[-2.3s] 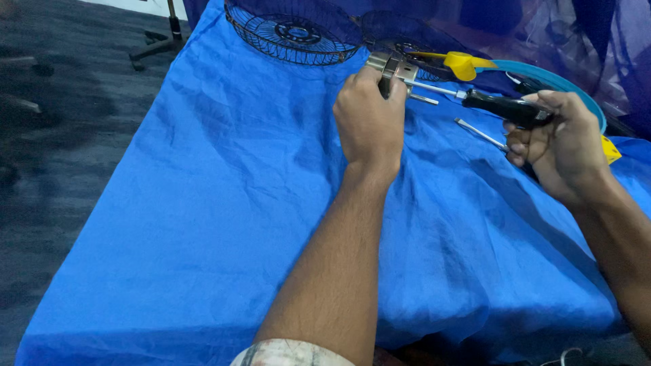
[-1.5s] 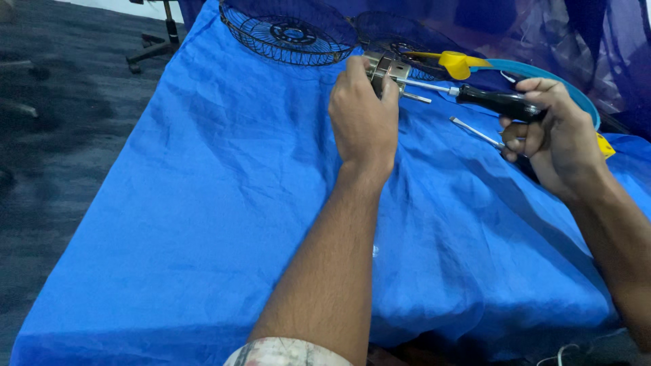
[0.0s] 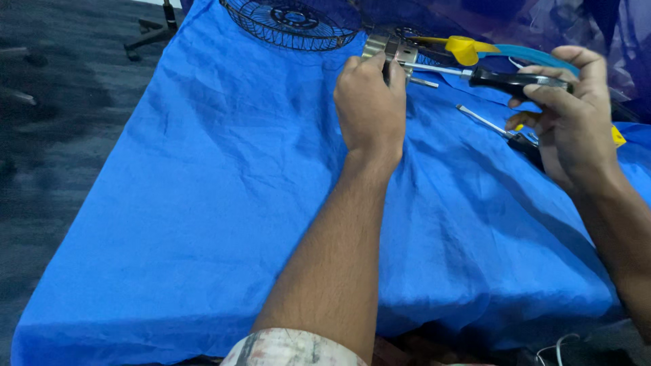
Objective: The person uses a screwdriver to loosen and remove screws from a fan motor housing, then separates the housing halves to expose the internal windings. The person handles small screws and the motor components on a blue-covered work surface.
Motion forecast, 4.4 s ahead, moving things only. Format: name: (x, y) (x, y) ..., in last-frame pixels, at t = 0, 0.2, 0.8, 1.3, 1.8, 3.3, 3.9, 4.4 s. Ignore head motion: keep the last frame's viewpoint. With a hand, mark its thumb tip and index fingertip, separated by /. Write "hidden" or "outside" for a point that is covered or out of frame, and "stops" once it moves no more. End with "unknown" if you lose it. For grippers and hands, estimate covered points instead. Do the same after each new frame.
black-handled screwdriver: (490, 78) (488, 87) (491, 82) (488, 92) (490, 91) (493, 79) (486, 88) (483, 86)
right hand: (537, 89)/(559, 61) (543, 70)/(530, 79) (543, 79)/(549, 72) (551, 72)/(523, 89) (565, 73)/(545, 87) (581, 60)/(540, 82) (558, 67)/(530, 102) (524, 93)/(524, 83)

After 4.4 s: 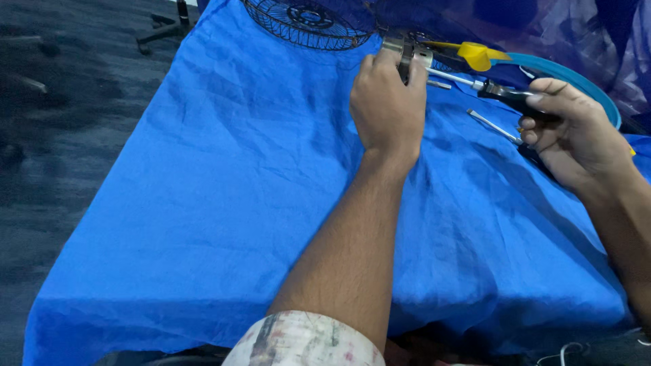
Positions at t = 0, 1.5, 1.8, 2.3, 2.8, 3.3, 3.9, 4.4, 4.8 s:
black-handled screwdriver: (494, 90) (493, 99) (499, 90) (501, 101) (503, 103) (503, 105) (501, 103) (499, 106) (504, 99)
metal fan motor: (406, 59) (408, 76) (409, 74) (411, 78) (414, 79) stops
left hand: (419, 56)/(402, 62) (397, 60)/(396, 55) (397, 58)/(395, 54) (401, 61)/(399, 58) (407, 66)/(402, 60) (407, 68)/(403, 63) (406, 65)/(402, 60) (403, 64)/(401, 60) (405, 71)/(403, 57)
right hand: (535, 98)/(535, 89) (541, 97)/(524, 108) (552, 86)/(541, 87) (535, 113)/(535, 100) (546, 107)/(540, 97) (542, 93)/(521, 103) (537, 87)/(522, 101) (531, 97)/(519, 112) (551, 100)/(540, 101)

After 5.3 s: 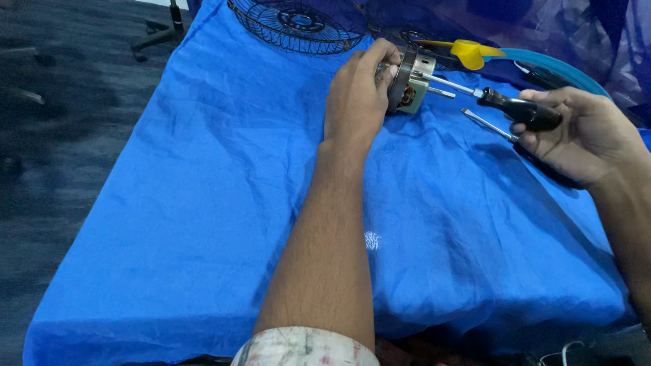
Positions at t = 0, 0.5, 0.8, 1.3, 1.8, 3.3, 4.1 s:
black-handled screwdriver: (494, 99) (492, 105) (490, 109) (496, 102) (491, 112) (493, 107) (490, 106)
right hand: (545, 95)/(531, 103) (533, 103)/(525, 102) (529, 100)/(514, 106) (541, 90)/(528, 111) (534, 105)/(516, 122) (537, 110)/(521, 112) (553, 92)/(513, 114)

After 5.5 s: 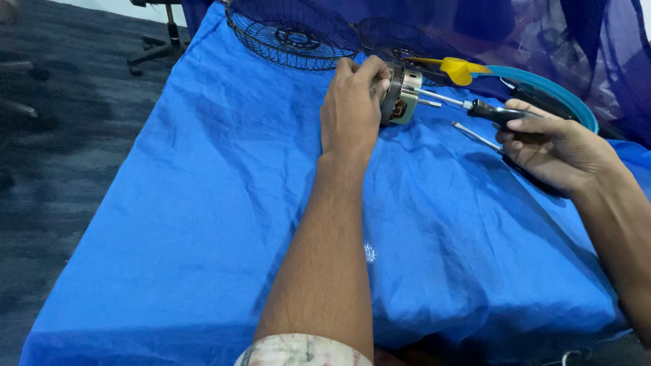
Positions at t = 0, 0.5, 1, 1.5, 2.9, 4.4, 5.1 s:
right hand: (521, 123)/(512, 110) (523, 122)/(513, 110) (526, 113)/(515, 111) (519, 103)/(529, 128) (520, 125)/(512, 113) (528, 104)/(510, 113) (529, 105)/(513, 119)

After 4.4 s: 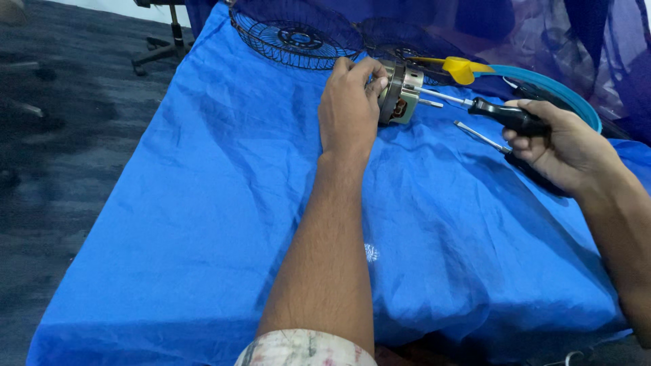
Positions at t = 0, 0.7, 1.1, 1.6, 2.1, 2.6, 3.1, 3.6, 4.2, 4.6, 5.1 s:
right hand: (530, 103)/(512, 111) (531, 104)/(515, 117) (522, 100)/(507, 117) (509, 115)/(498, 107) (502, 108)/(487, 118) (519, 102)/(503, 124) (526, 99)/(511, 132) (525, 108)/(513, 114) (544, 86)/(540, 102) (520, 102)/(506, 106) (524, 102)/(516, 108)

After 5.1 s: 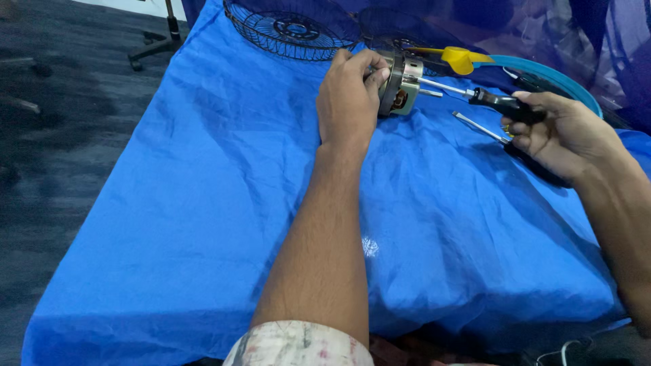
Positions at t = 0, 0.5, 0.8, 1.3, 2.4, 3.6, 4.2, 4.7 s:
black-handled screwdriver: (485, 99) (485, 100) (479, 100) (503, 106) (457, 121) stops
metal fan motor: (395, 85) (395, 84) (395, 84) (397, 82) (399, 80) (413, 97) hidden hidden
long thin metal screw: hidden hidden hidden (408, 75) (418, 80) (447, 70) (445, 77) (445, 80)
left hand: (386, 70)/(381, 68) (385, 69)/(379, 67) (386, 69)/(378, 66) (385, 70)/(378, 69) (386, 51)/(379, 52) (432, 64)/(434, 54) (438, 74)/(438, 62) (436, 83)/(435, 65)
right hand: (526, 96)/(518, 101) (526, 95)/(516, 99) (520, 93)/(505, 101) (547, 80)/(541, 96) (432, 84)/(433, 65) (460, 71)/(457, 74) (457, 75)/(456, 80) (456, 72)/(454, 82)

